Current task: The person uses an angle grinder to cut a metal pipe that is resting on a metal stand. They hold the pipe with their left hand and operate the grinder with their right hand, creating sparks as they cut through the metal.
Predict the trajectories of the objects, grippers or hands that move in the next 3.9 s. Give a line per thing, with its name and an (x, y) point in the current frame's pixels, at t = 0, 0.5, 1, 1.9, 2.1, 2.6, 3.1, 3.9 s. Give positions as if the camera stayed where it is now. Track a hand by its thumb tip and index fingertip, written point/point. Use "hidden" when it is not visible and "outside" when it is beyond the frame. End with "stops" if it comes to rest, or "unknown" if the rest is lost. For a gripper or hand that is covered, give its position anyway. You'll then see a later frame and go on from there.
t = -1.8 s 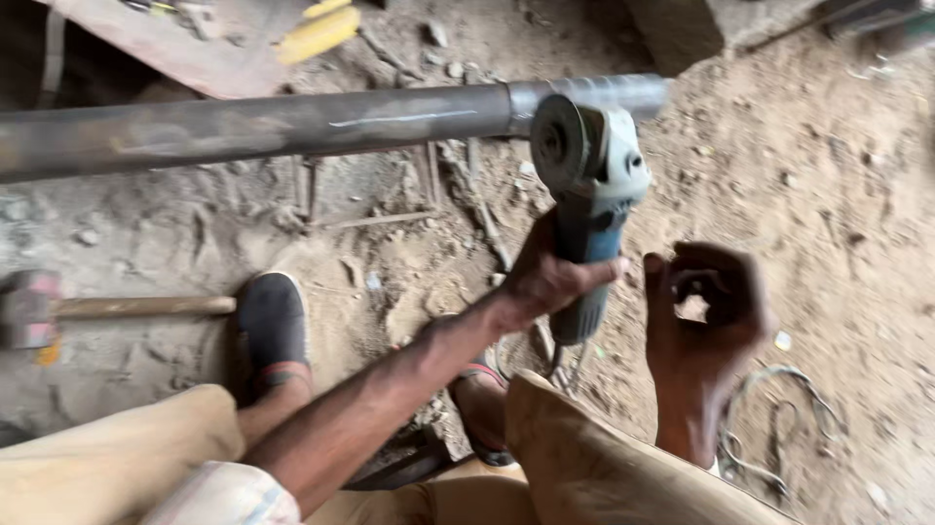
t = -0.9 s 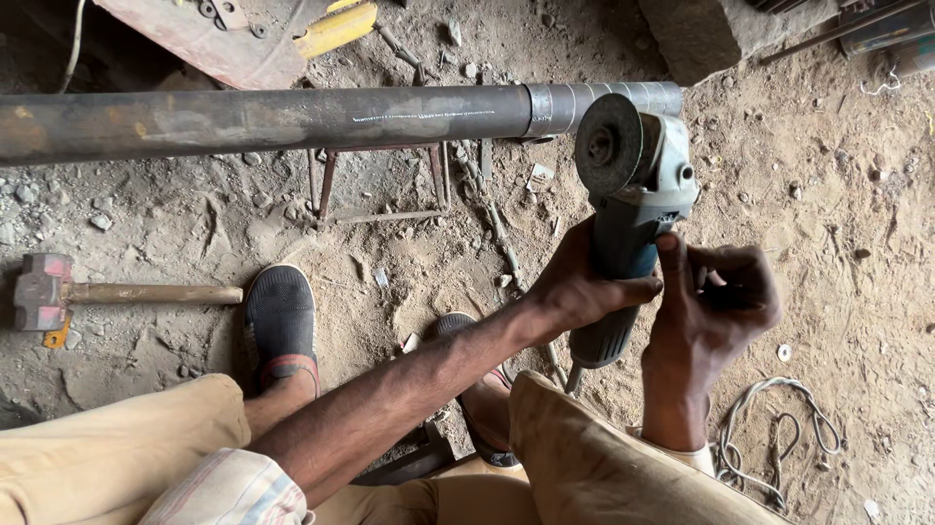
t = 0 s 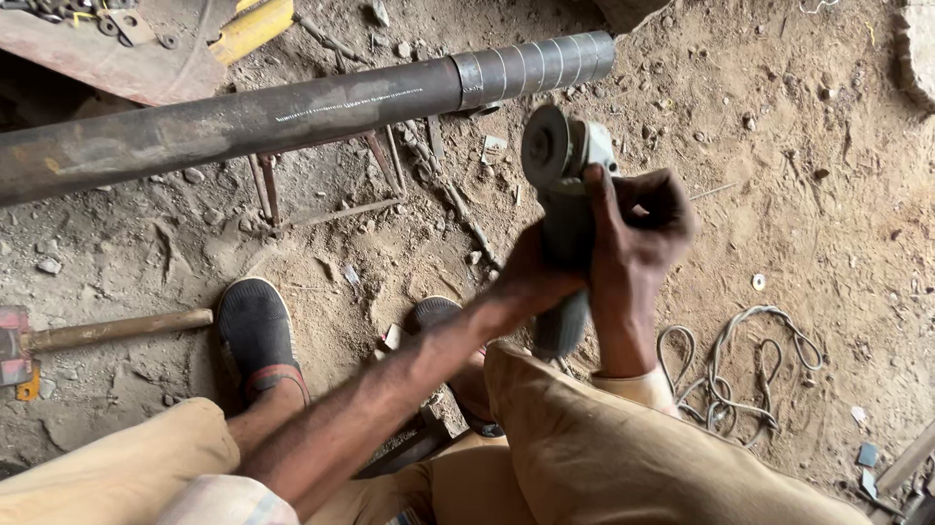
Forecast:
blue and grey angle grinder: (567, 219) (557, 196) (628, 197) (646, 102) stops
long dark metal pipe with chalk marks: (292, 115) (292, 115) (292, 115) (345, 106) stops
left hand: (601, 275)/(592, 228) (587, 241)/(579, 211) (519, 272)/(528, 220) (417, 115)/(394, 59) (434, 110)/(426, 35) (428, 102)/(422, 54) stops
right hand: (605, 183)/(620, 206) (529, 289)/(579, 234) (582, 256)/(611, 237) (616, 153)/(643, 143) stops

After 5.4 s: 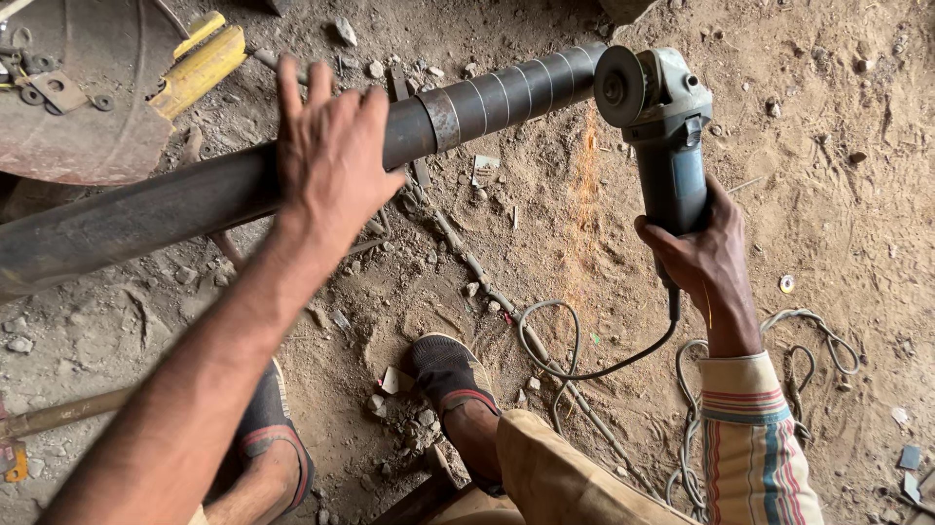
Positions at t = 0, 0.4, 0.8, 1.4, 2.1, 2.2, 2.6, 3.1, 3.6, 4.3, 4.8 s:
left hand: (396, 171)/(366, 98) (390, 163)/(371, 119) (396, 151)/(380, 91) (395, 169)/(369, 126) (397, 158)/(375, 115) (397, 155)/(375, 116) (395, 152)/(372, 108) (388, 143)/(376, 95) (403, 161)/(371, 107) (405, 163)/(372, 110) (397, 154)/(376, 106)

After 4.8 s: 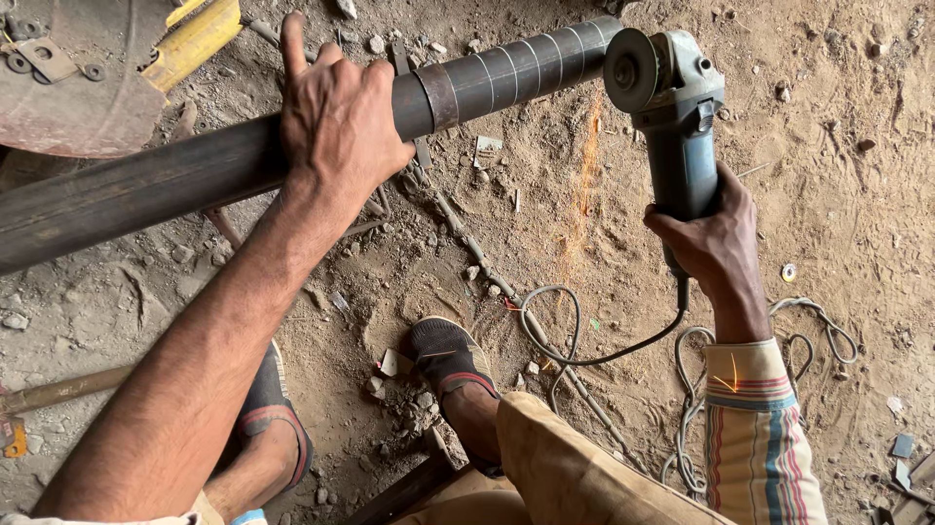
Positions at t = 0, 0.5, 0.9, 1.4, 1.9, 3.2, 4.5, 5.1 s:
left hand: (397, 134)/(376, 84) (407, 135)/(377, 74) (408, 138)/(377, 69) (401, 150)/(363, 105) (401, 141)/(373, 85) (405, 142)/(377, 82) (407, 137)/(376, 72) (404, 142)/(380, 56)

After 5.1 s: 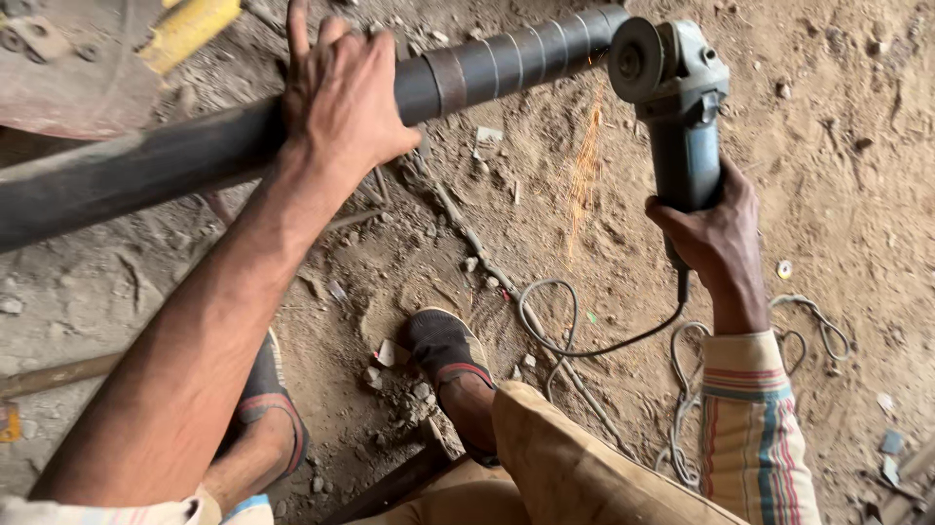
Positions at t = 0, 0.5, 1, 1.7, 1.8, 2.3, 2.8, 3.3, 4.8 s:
blue and grey angle grinder: (682, 125) (682, 113) (682, 110) (683, 111) (683, 118) (641, 196) (658, 159) (654, 151) (651, 146)
left hand: (404, 130)/(382, 44) (404, 121)/(376, 61) (409, 122)/(379, 54) (406, 115)/(381, 50) (409, 120)/(379, 55) (394, 116)/(372, 75) stops
right hand: (655, 205)/(685, 176) (652, 195)/(682, 167) (653, 193)/(682, 165) (652, 194)/(683, 164) (652, 200)/(684, 173) (619, 261)/(646, 236) (625, 229)/(656, 205) (624, 225)/(654, 197) (620, 222)/(652, 196)

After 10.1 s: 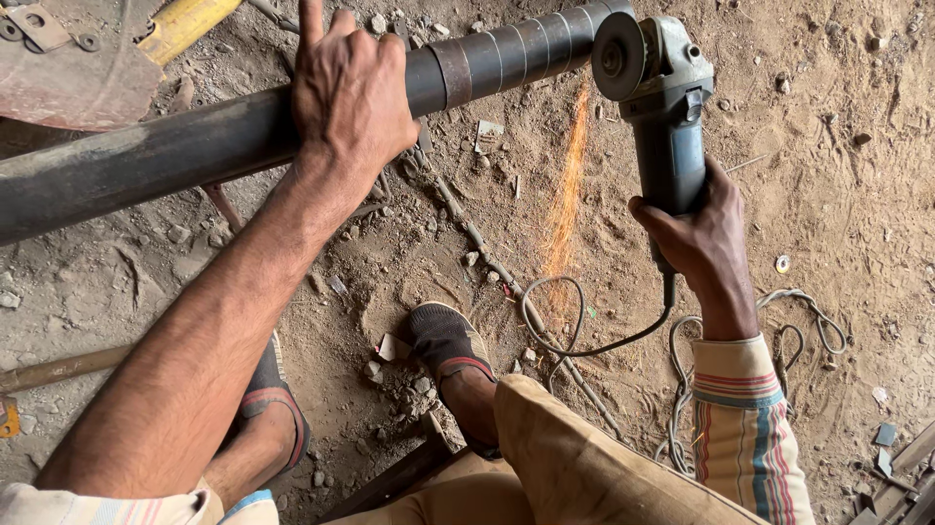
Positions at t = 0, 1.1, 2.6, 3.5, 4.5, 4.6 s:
left hand: (401, 99)/(387, 47) (382, 82)/(379, 37) (405, 113)/(381, 49) (412, 116)/(384, 44) (404, 115)/(377, 66) (404, 117)/(377, 64)

